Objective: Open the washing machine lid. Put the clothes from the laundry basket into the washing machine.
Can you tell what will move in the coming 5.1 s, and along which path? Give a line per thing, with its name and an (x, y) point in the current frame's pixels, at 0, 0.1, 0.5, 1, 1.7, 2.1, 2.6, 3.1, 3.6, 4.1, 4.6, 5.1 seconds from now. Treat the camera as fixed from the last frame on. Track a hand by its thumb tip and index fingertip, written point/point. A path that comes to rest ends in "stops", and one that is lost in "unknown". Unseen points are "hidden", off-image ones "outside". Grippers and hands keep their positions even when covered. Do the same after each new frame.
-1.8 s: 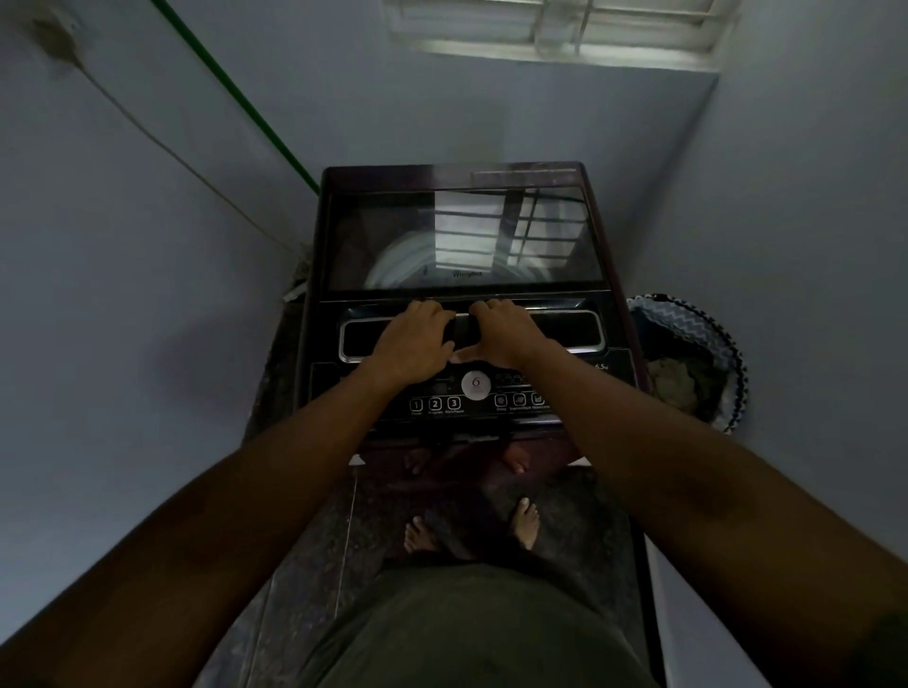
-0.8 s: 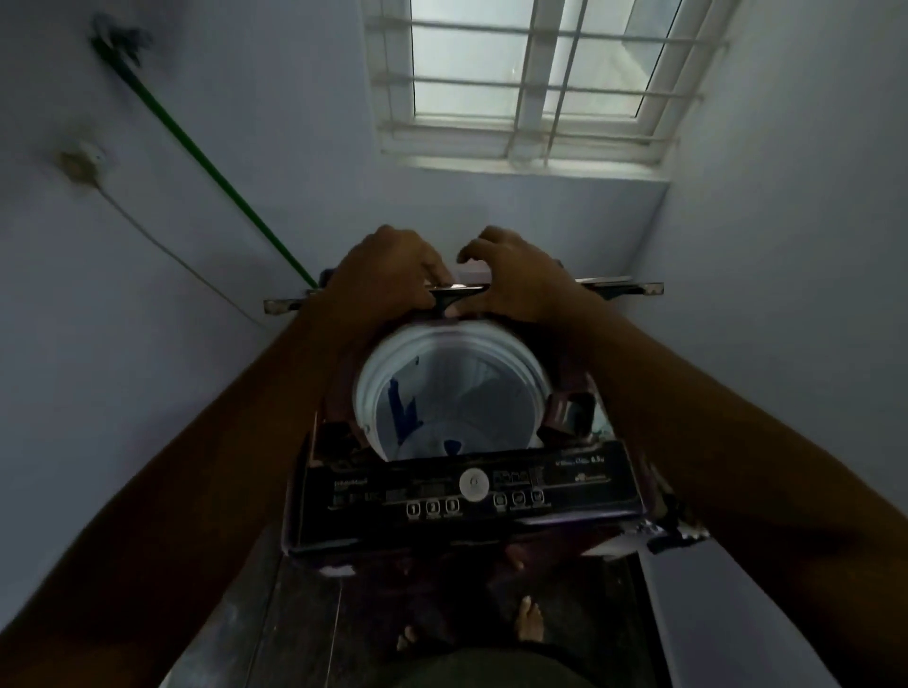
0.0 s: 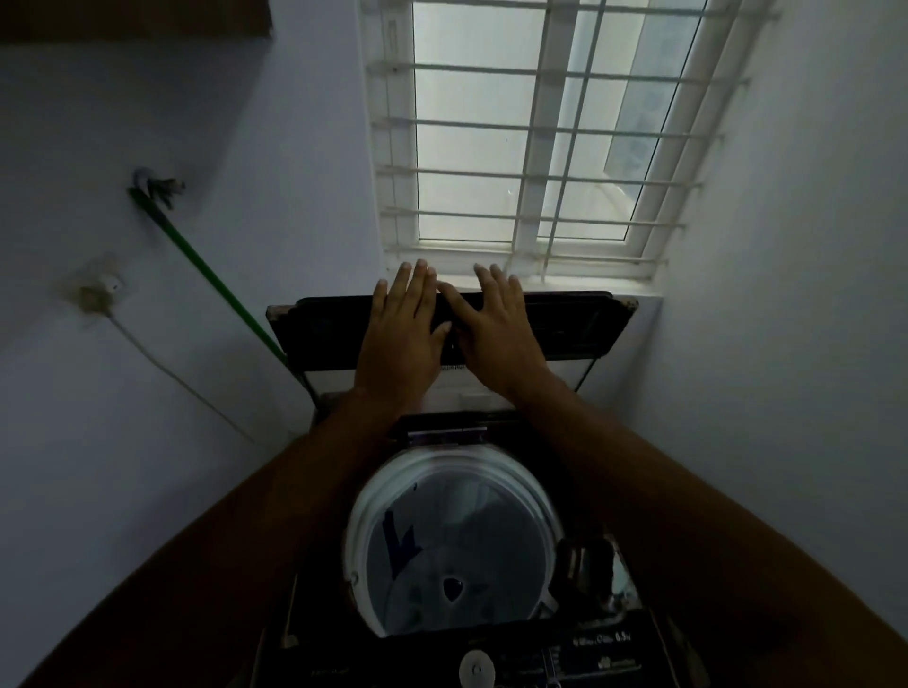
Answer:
washing machine lid: (451, 366) (449, 359) (440, 350) (440, 347) (438, 349) (438, 349) (434, 336) stops
left hand: (444, 322)/(428, 275) (443, 310)/(427, 264) (448, 285)/(426, 236) (450, 278)/(440, 235) (439, 278)/(435, 232) (434, 280)/(435, 233) (454, 298)/(458, 281) (530, 382)/(543, 376) (625, 526)/(641, 526) (706, 561)/(711, 560) (704, 595)/(703, 589) (715, 620)/(695, 562)
right hand: (457, 325)/(449, 278) (455, 315)/(447, 264) (450, 310)/(458, 233) (448, 296)/(458, 226) (454, 300)/(459, 232) (453, 297)/(457, 234) (477, 309)/(473, 291) (569, 396)/(564, 381) (670, 547)/(676, 546) (739, 599)/(746, 614) (705, 604)/(712, 600) (711, 582)/(731, 593)

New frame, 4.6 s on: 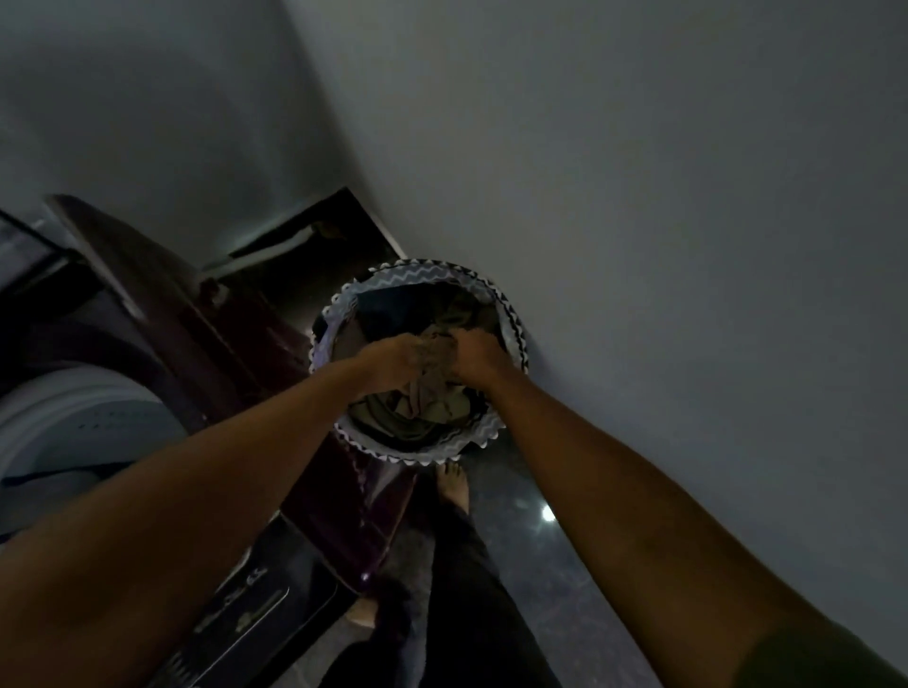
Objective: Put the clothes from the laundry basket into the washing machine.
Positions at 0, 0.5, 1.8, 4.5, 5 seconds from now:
olive brown garment: (430, 393) (432, 393) (411, 351) (93, 487) (182, 487)
left hand: (413, 366)/(420, 351) (435, 379)/(411, 319) (393, 287)/(389, 302) outside outside
right hand: (432, 358)/(447, 338) (427, 336)/(444, 340) (413, 313)/(390, 279) outside outside/(1, 543)

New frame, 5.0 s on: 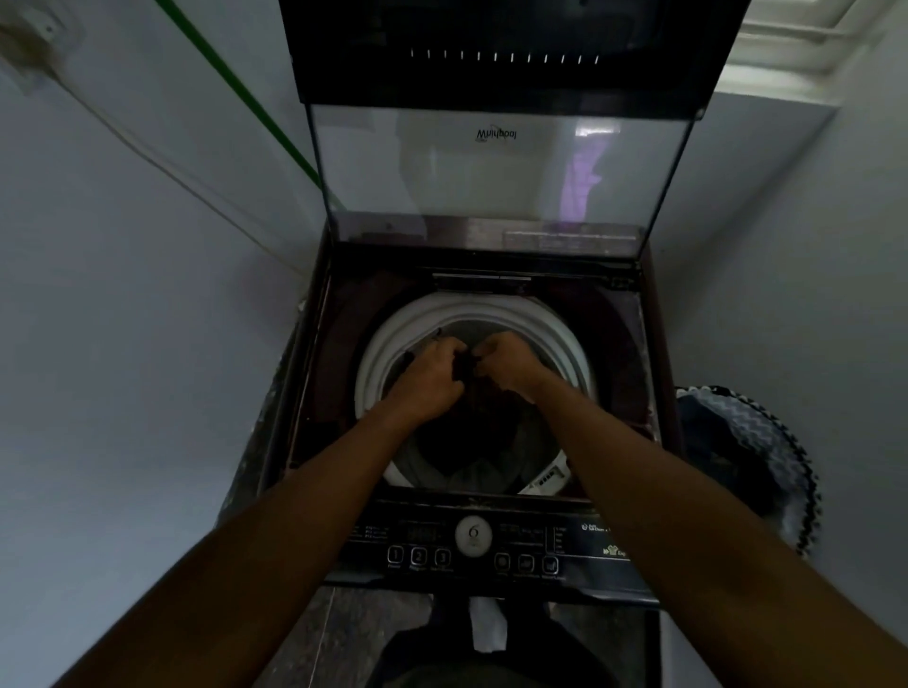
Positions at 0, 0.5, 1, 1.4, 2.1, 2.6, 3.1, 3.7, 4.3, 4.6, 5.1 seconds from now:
beige garment: hidden hidden (673, 488) (673, 488) (673, 488) (713, 499) (768, 490) (802, 450) (784, 458) (783, 460) (776, 462)
dark blue striped shirt: (717, 447) (717, 447) (717, 447) (717, 447) (717, 447) (739, 436) (803, 428) (874, 389) (880, 406) (894, 420) (906, 441)
left hand: (461, 385)/(461, 348) (544, 371)/(553, 359) (715, 397)/(736, 391) (737, 453)/(733, 445) (705, 460)/(693, 446) (721, 475)/(733, 433) (778, 440)/(780, 443) (862, 386)/(837, 368) (798, 410)/(817, 313) (785, 415)/(792, 338) (736, 409)/(730, 340)
right hand: (479, 371)/(478, 371) (560, 340)/(556, 336) (747, 395)/(766, 417) (754, 474)/(761, 485) (684, 473)/(696, 454) (726, 442)/(722, 450) (802, 431)/(792, 438) (789, 424)/(774, 417) (806, 424)/(836, 437) (819, 447)/(829, 452) (839, 447)/(855, 449)

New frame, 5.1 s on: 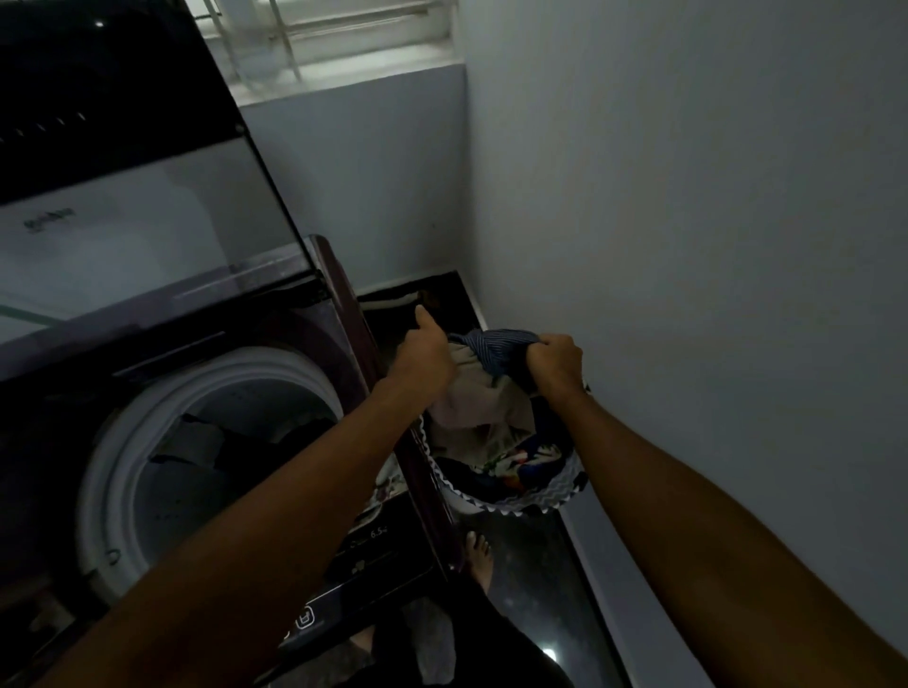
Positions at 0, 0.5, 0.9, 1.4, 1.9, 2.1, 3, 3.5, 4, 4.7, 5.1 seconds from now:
beige garment: (477, 400) (470, 403) (470, 378) (459, 351) (453, 338) (465, 330) (467, 311) (435, 304) (311, 345) (235, 422) (272, 468)
dark blue striped shirt: (501, 350) (501, 361) (497, 298) (513, 292) (507, 393) (498, 405) stops
left hand: (440, 367)/(412, 308) (477, 357)/(457, 343) (470, 359)/(442, 292) (434, 330)/(430, 337) (419, 309)/(426, 313) (433, 301)/(439, 301) (498, 337)/(437, 257) (430, 287)/(418, 248) (284, 366)/(244, 318) (193, 483)/(162, 432) (220, 422)/(226, 403)
right hand: (537, 355)/(536, 355) (501, 343)/(509, 363) (517, 284)/(504, 303) (544, 279)/(535, 291) (522, 352)/(532, 364) (485, 382)/(499, 355) (459, 283)/(466, 279) (431, 397)/(417, 381) (311, 329)/(295, 330) (211, 439)/(225, 438) (251, 388)/(243, 388)

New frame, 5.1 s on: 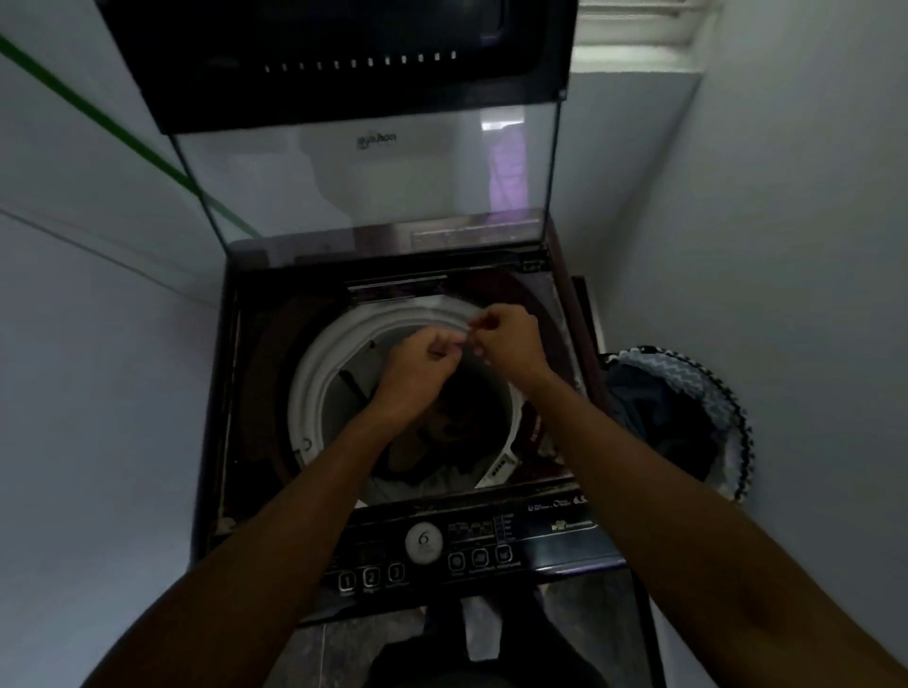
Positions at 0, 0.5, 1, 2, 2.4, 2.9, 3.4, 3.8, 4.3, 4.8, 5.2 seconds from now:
dark blue striped shirt: (655, 411) (655, 411) (651, 400) (649, 392) (687, 354) (679, 368) (710, 302) (705, 340) (625, 273) (420, 275) (391, 330)
left hand: (456, 357)/(463, 342) (633, 357)/(648, 350) (638, 379)/(643, 380) (663, 405)/(666, 377) (691, 360)/(672, 334) (727, 337)/(732, 310) (708, 402)/(641, 316) (670, 332)/(692, 327) (636, 276)/(633, 278) (398, 291)/(381, 276) (349, 349)/(337, 328)
right hand: (478, 335)/(469, 332) (662, 354)/(648, 352) (627, 414)/(628, 422) (688, 349)/(690, 351) (773, 317)/(794, 319) (708, 384)/(688, 371) (786, 288)/(754, 279) (771, 352)/(732, 341) (678, 283)/(614, 286) (431, 282)/(386, 308) (416, 331)/(381, 348)

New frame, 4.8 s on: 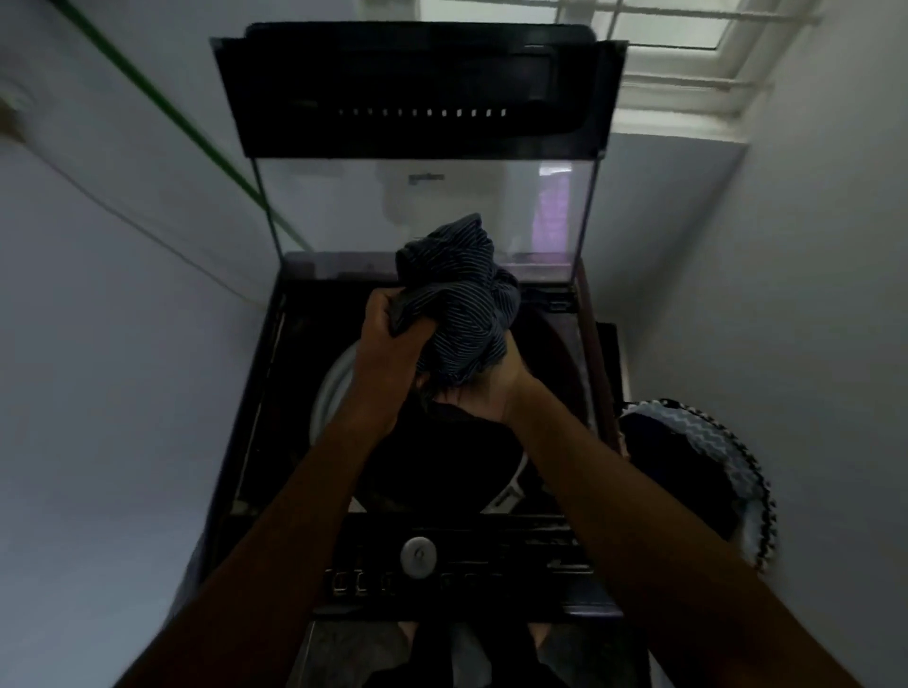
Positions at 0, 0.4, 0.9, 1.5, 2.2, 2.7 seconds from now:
dark blue striped shirt: (457, 301) (423, 349) (434, 377) (445, 413) stops
floral print garment: (669, 524) (669, 524) (669, 524) (669, 524) (669, 524) (652, 503)
left hand: (434, 312)/(421, 297) (381, 359)/(374, 338) (383, 395)/(379, 368) (415, 384)/(419, 367) (645, 425)/(661, 416) (675, 438)/(674, 433)
right hand: (466, 309)/(421, 327) (445, 352)/(410, 363) (438, 410)/(437, 407) (445, 370)/(441, 376) (660, 419)/(650, 421) (646, 469)/(661, 474)

